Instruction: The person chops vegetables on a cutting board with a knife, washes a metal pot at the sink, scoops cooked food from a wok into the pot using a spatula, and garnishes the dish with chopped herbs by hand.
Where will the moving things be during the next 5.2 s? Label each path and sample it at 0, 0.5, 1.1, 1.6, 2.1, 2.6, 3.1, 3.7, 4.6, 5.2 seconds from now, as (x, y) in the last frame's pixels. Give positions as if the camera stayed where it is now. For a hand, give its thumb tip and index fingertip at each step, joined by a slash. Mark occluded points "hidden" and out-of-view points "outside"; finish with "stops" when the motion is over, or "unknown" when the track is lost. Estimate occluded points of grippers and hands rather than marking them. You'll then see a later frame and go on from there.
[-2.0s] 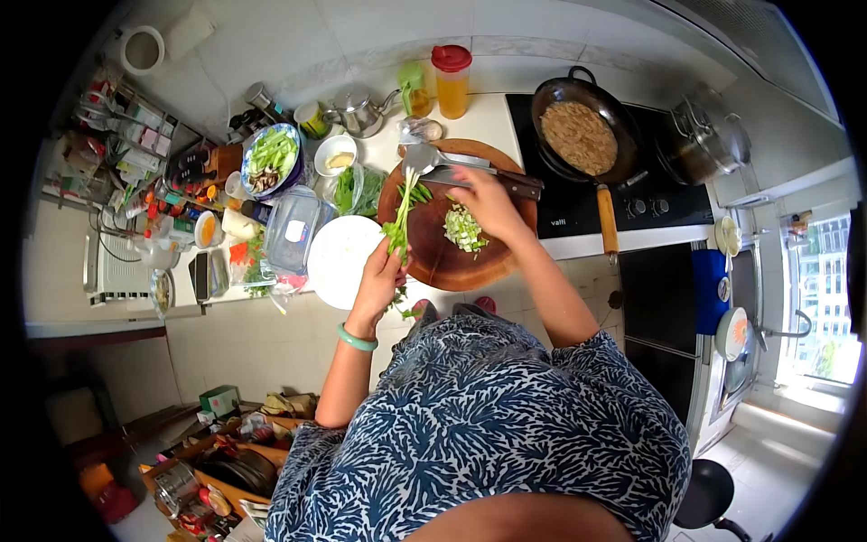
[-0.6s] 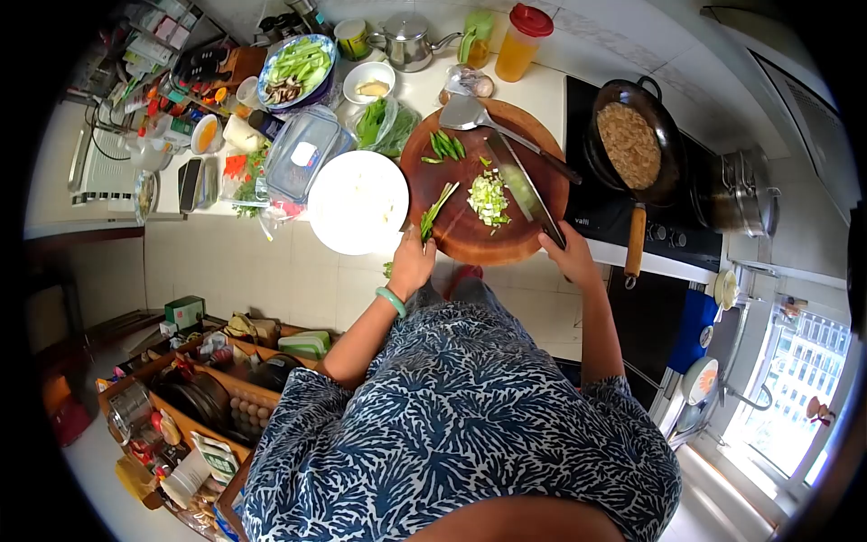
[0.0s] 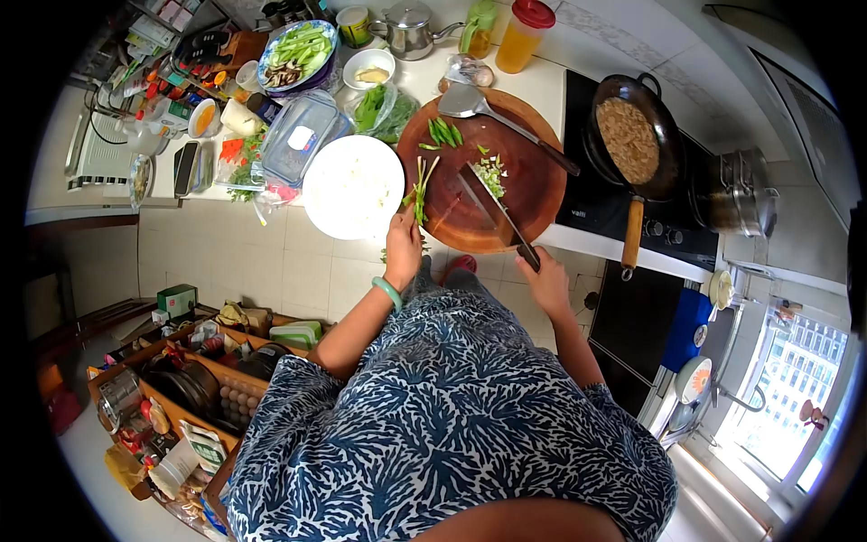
steel cleaver with dark handle: (493, 210) (511, 204) (469, 226) (459, 216) (539, 209) (524, 211) (470, 211) (455, 210) (508, 214) (485, 209)
bunch of green herbs: (419, 201) (446, 203) (440, 204) (440, 207) (435, 168) (461, 168) (447, 193) (453, 186) (469, 184) (460, 189)
left hand: (413, 223)/(414, 203) (435, 216)/(434, 204) (434, 214)/(431, 210) (427, 221)/(424, 218) (474, 172)/(471, 168) (451, 186)/(461, 169) (439, 205)/(435, 190) (438, 206)/(435, 199) (471, 198)/(472, 185) (454, 199)/(457, 194)
right hand: (519, 259)/(528, 256) (527, 260)/(530, 257) (495, 274)/(508, 271) (482, 267)/(491, 259) (539, 272)/(543, 275) (528, 273)/(535, 273) (490, 263)/(500, 264) (479, 258)/(489, 251) (510, 271)/(516, 273) (497, 262)/(507, 262)

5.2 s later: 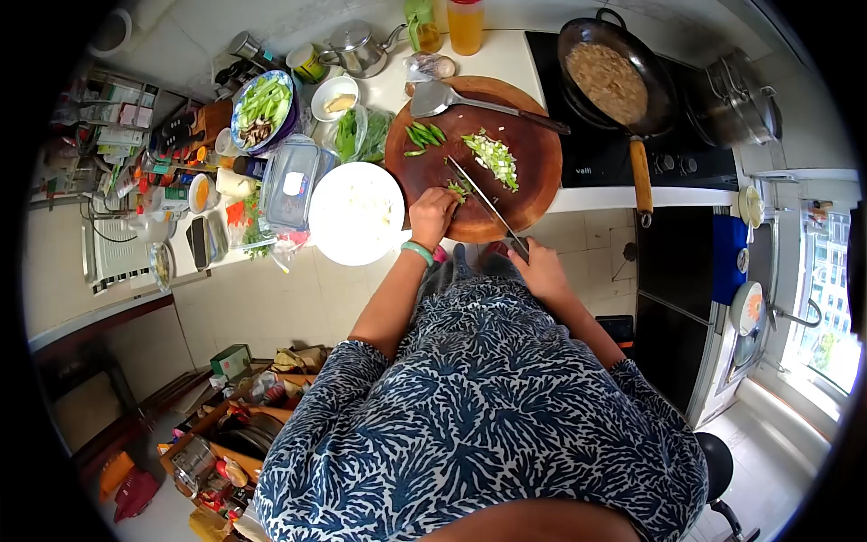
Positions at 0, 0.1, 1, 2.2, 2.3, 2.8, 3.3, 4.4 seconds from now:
steel cleaver with dark handle: (486, 203) (484, 205) (469, 209) (458, 194) (461, 195) (449, 203) (457, 214) (502, 210)
left hand: (454, 203)/(455, 197) (454, 204)/(456, 198) (453, 203)/(450, 200) (447, 213)/(448, 205) (446, 212)/(446, 204) (443, 214)/(442, 210) (440, 213)/(438, 211) (444, 183)/(444, 163)
right hand: (512, 253)/(524, 249) (511, 253)/(523, 248) (503, 256)/(514, 244) (487, 239)/(498, 232) (492, 242)/(503, 235) (484, 245)/(495, 237) (493, 256)/(504, 250) (518, 259)/(530, 267)

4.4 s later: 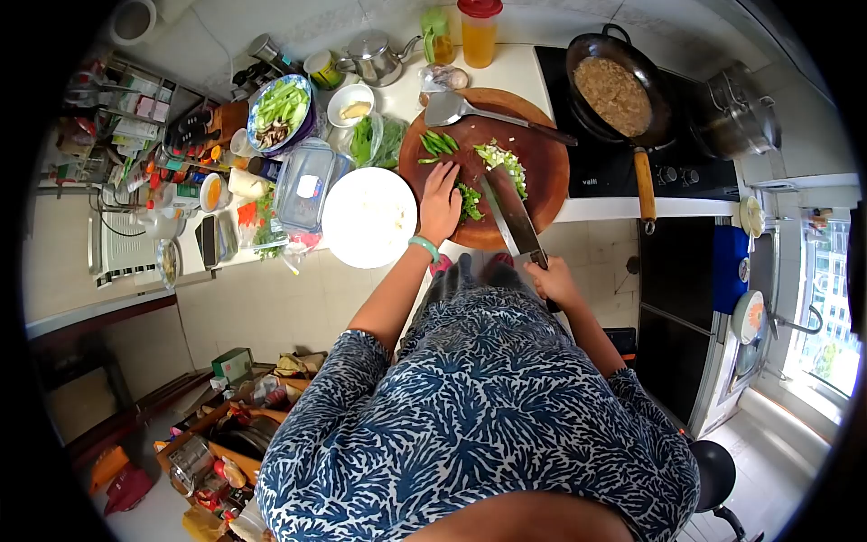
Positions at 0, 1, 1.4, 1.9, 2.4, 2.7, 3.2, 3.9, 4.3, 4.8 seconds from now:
steel cleaver with dark handle: (512, 217) (477, 223) (475, 207) (469, 197) (477, 206) stops
metal spatula with dark handle: (497, 117) (497, 117) (497, 117) (497, 117) (497, 117) (497, 117) (498, 125) (502, 129) (690, 135) (657, 134)
bunch of green herbs: (469, 202) (474, 202) (467, 197) (455, 185) (452, 178) (461, 187) (457, 194) (446, 195) stops
left hand: (457, 189)/(458, 170) (472, 201)/(474, 186) (455, 198)/(449, 175) (412, 181)/(430, 170) (444, 188)/(457, 184) (460, 194)/(461, 189) (459, 211)/(458, 200) (507, 226)/(504, 216) (577, 184)/(573, 171) (651, 192)/(651, 198)
right hand: (527, 264)/(539, 271) (507, 272)/(521, 253) (523, 247)/(526, 225) (509, 228)/(512, 201) (478, 209)/(465, 187) (484, 196)/(483, 181) (550, 149)/(550, 137) (553, 177)/(556, 163) (722, 180)/(725, 170) (678, 169)/(680, 165)

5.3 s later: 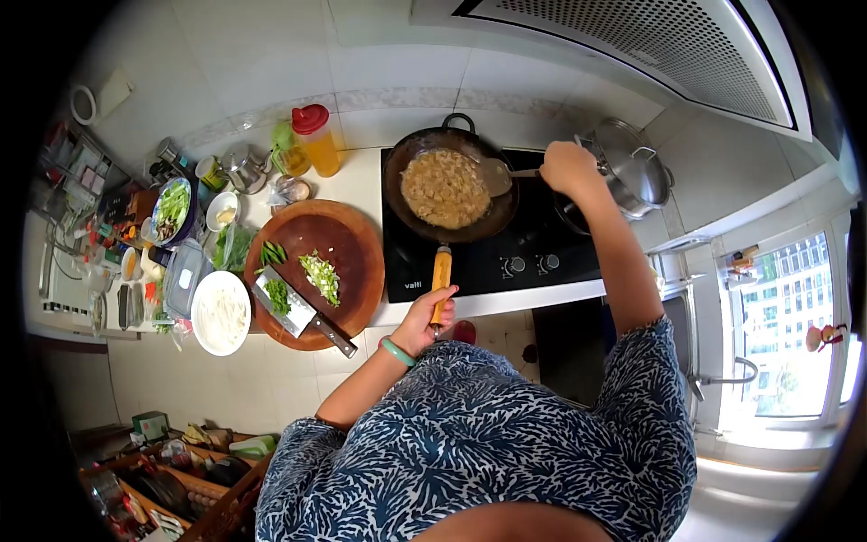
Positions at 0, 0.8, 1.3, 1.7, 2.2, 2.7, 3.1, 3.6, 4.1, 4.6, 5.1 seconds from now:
metal spatula with dark handle: (522, 173) (491, 197) (502, 198) (487, 204) (516, 187) (502, 209) (490, 207) (493, 211) (488, 211) (476, 225) (479, 233)
right hand: (550, 166)/(556, 168) (525, 213)/(533, 201) (529, 218)/(539, 209) (520, 224)/(521, 207) (553, 211)/(562, 209) (536, 233)/(544, 239) (523, 232)/(533, 239) (534, 231)/(537, 244) (538, 231)/(537, 246) (533, 247)/(532, 251) (534, 254)/(530, 264)

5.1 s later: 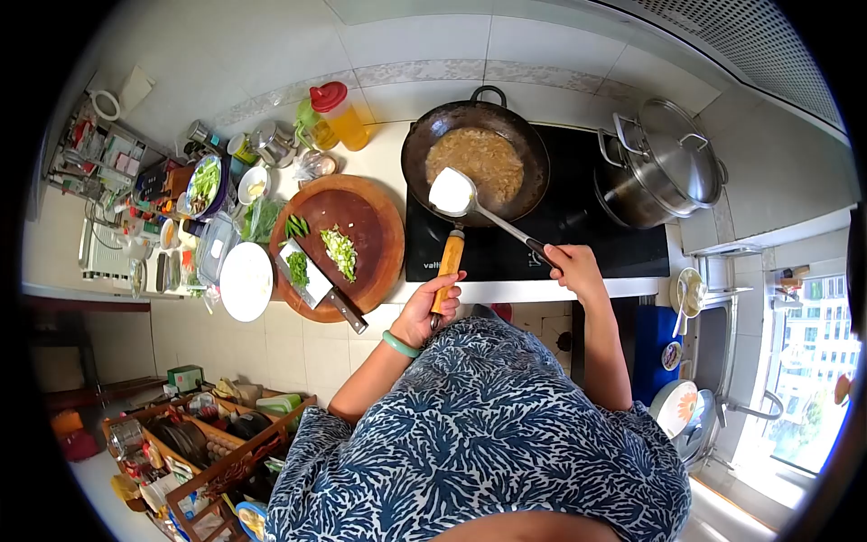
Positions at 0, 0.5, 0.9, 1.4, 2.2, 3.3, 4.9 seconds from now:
metal spatula with dark handle: (493, 218) (564, 230) (726, 354) (729, 373) (674, 278) (495, 161) (506, 205)
black wok with wooden handle: (474, 164) (491, 167) (486, 166) (484, 164) (455, 162) (446, 163) hidden
left hand: (453, 277)/(465, 276) (455, 278)/(465, 278) (437, 271)/(448, 273) (434, 272)/(444, 271) (431, 271)/(439, 269) (438, 274)/(449, 273) unknown
right hand: (549, 247)/(546, 257) (618, 282)/(595, 289) (713, 420)/(699, 408) (710, 395)/(711, 400) (658, 345)/(647, 333) (530, 171)/(536, 170) (550, 229)/(543, 206)

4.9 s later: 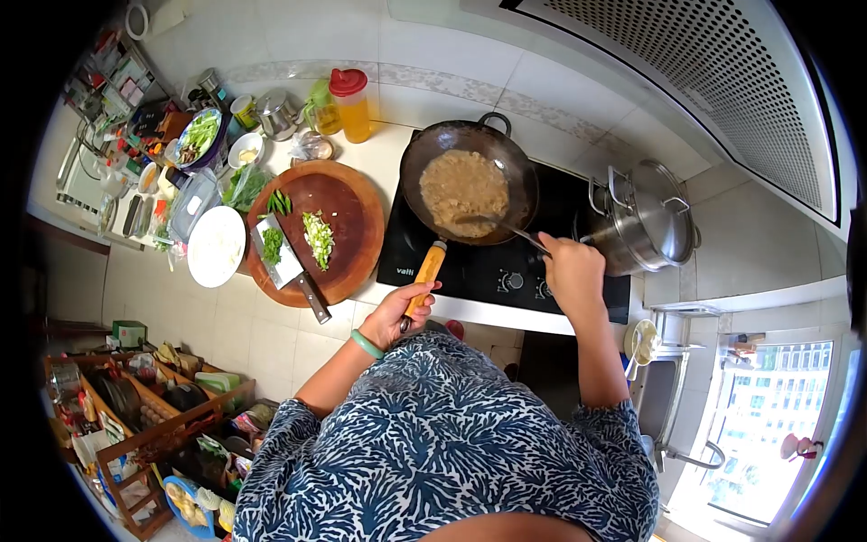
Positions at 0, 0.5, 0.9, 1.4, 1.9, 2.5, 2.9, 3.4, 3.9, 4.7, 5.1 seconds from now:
metal spatula with dark handle: (512, 229) (551, 198) (496, 195) (516, 221) (529, 204) (529, 200) (503, 198) (525, 225) (545, 204) (540, 226) (534, 226)
right hand: (548, 260)/(547, 237) (585, 187)/(590, 192) (521, 211)/(532, 220) (559, 252)/(562, 231) (563, 235)/(576, 228) (558, 199)/(566, 214) (530, 223)/(545, 225) (561, 257)/(567, 243) (559, 263)/(570, 260) (544, 281)/(553, 283) (540, 280)/(548, 284)

